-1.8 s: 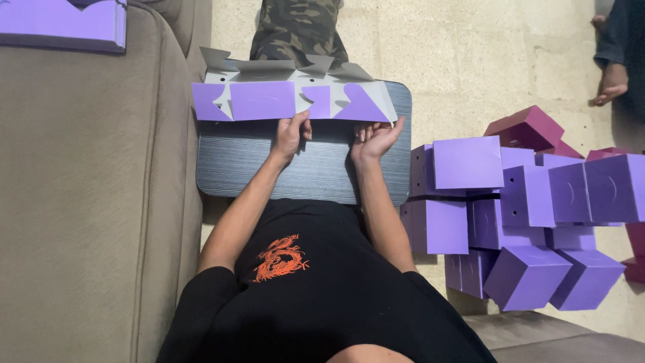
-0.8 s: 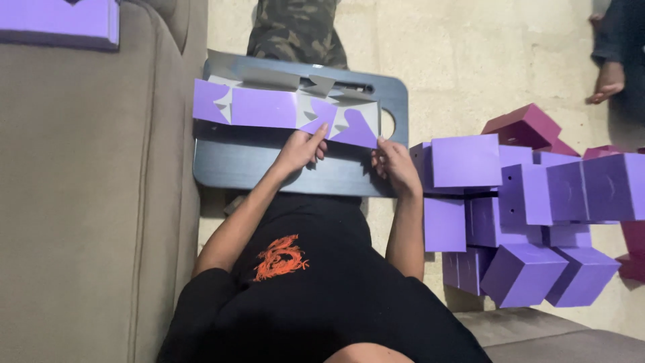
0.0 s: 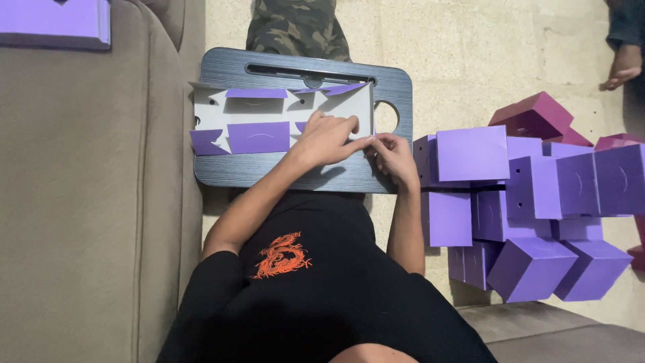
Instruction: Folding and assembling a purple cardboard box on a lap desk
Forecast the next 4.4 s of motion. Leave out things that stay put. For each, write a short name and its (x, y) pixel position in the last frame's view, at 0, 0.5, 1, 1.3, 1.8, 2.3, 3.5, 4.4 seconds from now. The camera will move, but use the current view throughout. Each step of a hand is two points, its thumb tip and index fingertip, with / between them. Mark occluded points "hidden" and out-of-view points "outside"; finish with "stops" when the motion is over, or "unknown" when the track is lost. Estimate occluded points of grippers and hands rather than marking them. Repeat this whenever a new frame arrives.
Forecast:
left hand: (369, 140)/(353, 133) (358, 122)/(354, 107) (356, 138)/(367, 100) (355, 139)/(362, 105) stops
right hand: (370, 136)/(369, 141) (362, 145)/(369, 126) (362, 147)/(363, 134) (366, 144)/(361, 135) (369, 109)/(368, 109) (367, 102)/(369, 101) (366, 120)/(369, 125) (362, 146)/(372, 145)

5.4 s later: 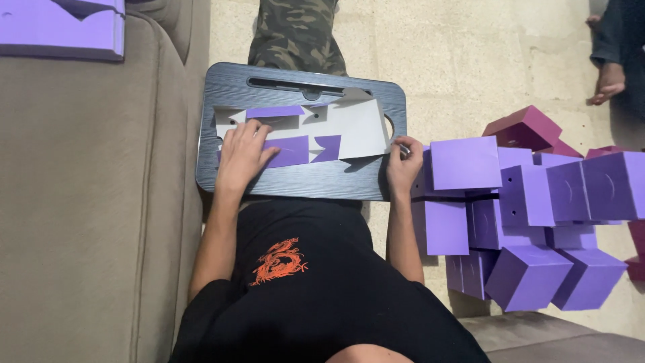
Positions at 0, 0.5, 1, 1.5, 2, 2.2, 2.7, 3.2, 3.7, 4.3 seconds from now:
purple cardboard box: (300, 131) (304, 136) (354, 99) (323, 96) (325, 125) (321, 128) (322, 131) (322, 137) (300, 129) (291, 123)
left hand: (277, 150)/(270, 132) (288, 158)/(289, 157) (316, 117)/(324, 109) (328, 130)/(323, 115) (330, 139)/(315, 114) (334, 137)/(318, 121) (343, 145)/(325, 129) (341, 146)/(326, 133) (311, 119)/(314, 111) (321, 131)/(308, 104)
right hand: (395, 145)/(397, 141) (421, 146)/(433, 144) (370, 217)/(366, 212) (352, 184)/(352, 199) (421, 171)/(410, 176) (389, 174)/(385, 181) (375, 162)/(366, 169) (369, 165)/(360, 174) (370, 166)/(391, 127) (352, 149)/(360, 126)

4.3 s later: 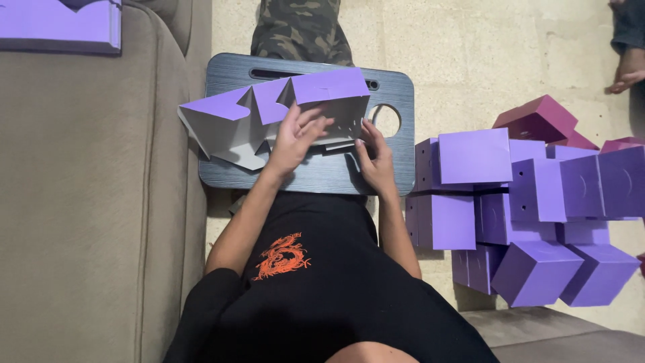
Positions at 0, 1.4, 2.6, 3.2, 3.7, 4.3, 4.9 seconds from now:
purple cardboard box: (292, 116) (297, 128) (298, 128) (370, 87) (356, 114) (363, 114) (335, 111)
left hand: (324, 124)/(310, 96) (326, 139)/(327, 136) (341, 146)/(344, 138) (385, 215)/(367, 206) (361, 199)/(369, 189) (333, 164)/(346, 155) (296, 136)/(307, 123)
right hand: (356, 142)/(364, 118) (355, 138)/(365, 130) (356, 147)/(357, 140) (425, 131)/(417, 123) (382, 172)/(386, 151) (353, 164)/(352, 146) (372, 154)/(365, 163)

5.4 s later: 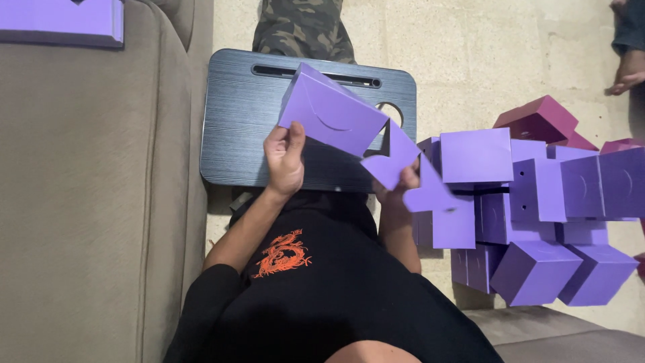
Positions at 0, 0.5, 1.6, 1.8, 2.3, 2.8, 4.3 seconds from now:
purple cardboard box: (343, 119) (351, 116) (351, 116) (351, 120) (358, 153) (349, 152) (351, 110)
left hand: (294, 130)/(304, 135) (327, 143)/(333, 145) (334, 137)/(335, 138) (339, 144)/(338, 145) (320, 150)/(320, 105) (335, 156)/(337, 128) (308, 137)/(292, 112)
right hand: (394, 156)/(389, 163) (369, 153)/(364, 162) (358, 154)/(347, 147) (356, 145)/(354, 141) (355, 167)/(361, 154) (360, 168)/(361, 156) (334, 178)/(335, 150)

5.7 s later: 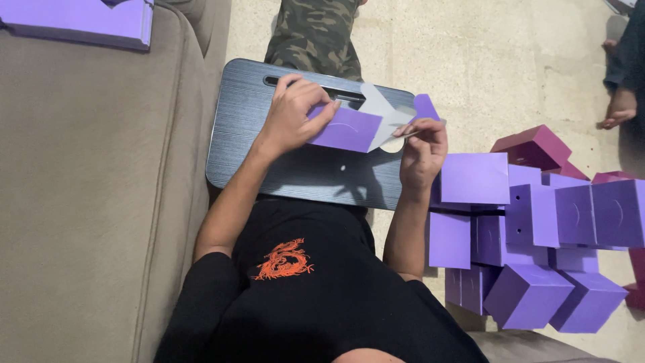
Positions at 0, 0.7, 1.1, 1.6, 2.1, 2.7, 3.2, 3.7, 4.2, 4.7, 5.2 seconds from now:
purple cardboard box: (353, 121) (354, 110) (349, 108) (334, 101) (342, 127) (359, 128) (358, 143) (355, 146) stops
left hand: (337, 106)/(329, 107) (348, 121)/(341, 121) (348, 127)/(341, 127) (346, 146)/(343, 144) (297, 109)/(277, 84) (325, 127)/(315, 99) (337, 124)/(332, 98) (325, 126)/(329, 105) (322, 127)/(325, 111) stops
right hand: (411, 136)/(419, 126) (365, 133)/(379, 111) (349, 144)/(353, 124) (349, 141)/(354, 143) (365, 136)/(360, 147) (394, 154)/(392, 160) (410, 144)/(419, 125) (392, 142)/(396, 122) (400, 142)/(395, 124) stops

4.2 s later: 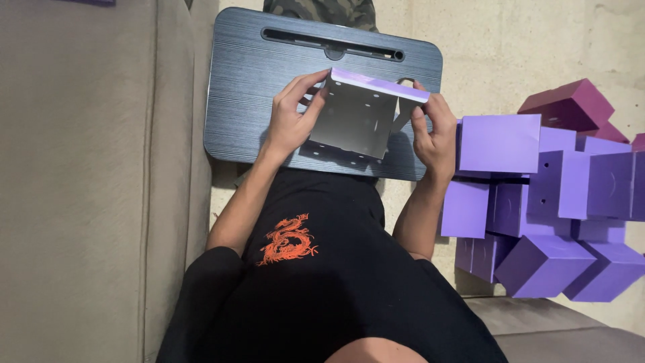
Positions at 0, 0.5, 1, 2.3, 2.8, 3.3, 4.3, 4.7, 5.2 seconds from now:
purple cardboard box: (358, 113) (360, 114) (360, 115) (361, 115) (361, 115) (362, 113) (364, 108) (365, 105) (351, 97)
left hand: (326, 90)/(330, 70) (326, 90)/(329, 74) (326, 91)/(328, 75) (328, 92)/(329, 77) (328, 92)/(329, 77) (326, 83)/(329, 78) (321, 104)/(324, 93) (317, 114)/(320, 107) (309, 106)/(310, 96)
right hand: (417, 106)/(412, 84) (417, 106)/(415, 81) (417, 106)/(416, 82) (418, 107)/(415, 85) (414, 109)/(414, 84) (412, 112)/(414, 86) (402, 116)/(410, 87) (401, 121)/(409, 91) (386, 120)/(393, 89)

